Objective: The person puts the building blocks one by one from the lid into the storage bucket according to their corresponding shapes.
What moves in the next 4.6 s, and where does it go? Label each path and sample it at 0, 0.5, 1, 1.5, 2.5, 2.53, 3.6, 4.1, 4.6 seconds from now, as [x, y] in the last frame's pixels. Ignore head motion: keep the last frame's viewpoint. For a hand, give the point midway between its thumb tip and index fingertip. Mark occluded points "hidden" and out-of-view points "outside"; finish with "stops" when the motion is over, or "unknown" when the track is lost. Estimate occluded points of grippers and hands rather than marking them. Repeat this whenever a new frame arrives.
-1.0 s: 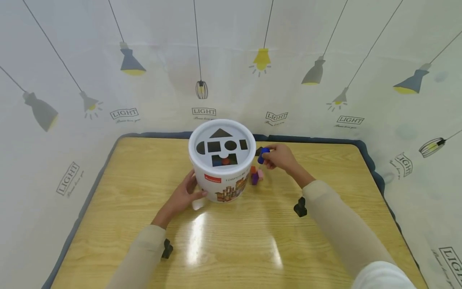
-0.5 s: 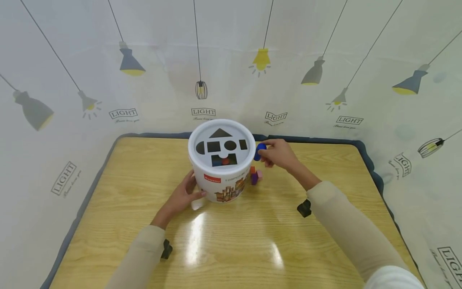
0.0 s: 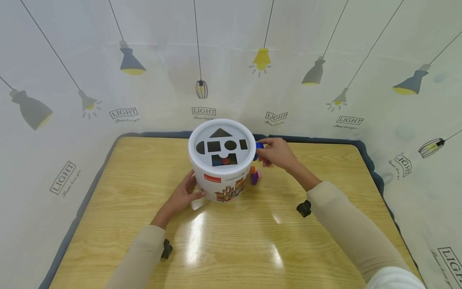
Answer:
blue cylinder block: [258, 150] [258, 148] [259, 148] [259, 146] [260, 146] [261, 146] [268, 154] [267, 159] [266, 165]
right hand: [255, 147] [254, 146] [254, 145] [254, 144] [257, 145] [258, 145] [265, 151] [265, 155] [264, 161]

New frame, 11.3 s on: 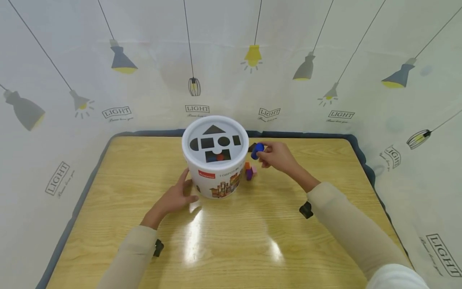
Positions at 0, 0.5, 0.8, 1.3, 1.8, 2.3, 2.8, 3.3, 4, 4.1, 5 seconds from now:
blue cylinder block: [257, 151] [255, 143] [256, 136] [246, 128] [227, 133] hidden hidden hidden hidden hidden hidden
pink rectangular block: [254, 170] [254, 170] [254, 170] [254, 170] [254, 170] [254, 170] [254, 170] [254, 170] [254, 170] [254, 170] [259, 152]
right hand: [256, 149] [253, 143] [254, 134] [244, 127] [227, 132] [234, 128] [254, 128] [254, 145] [253, 162] [253, 164] [255, 153]

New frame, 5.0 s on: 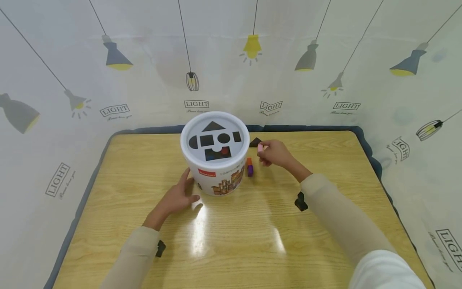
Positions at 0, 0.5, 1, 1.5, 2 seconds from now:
pink rectangular block: [261, 149] [259, 135] [253, 130] [253, 126] [242, 132]
right hand: [257, 148] [255, 136] [250, 132] [249, 127] [239, 133]

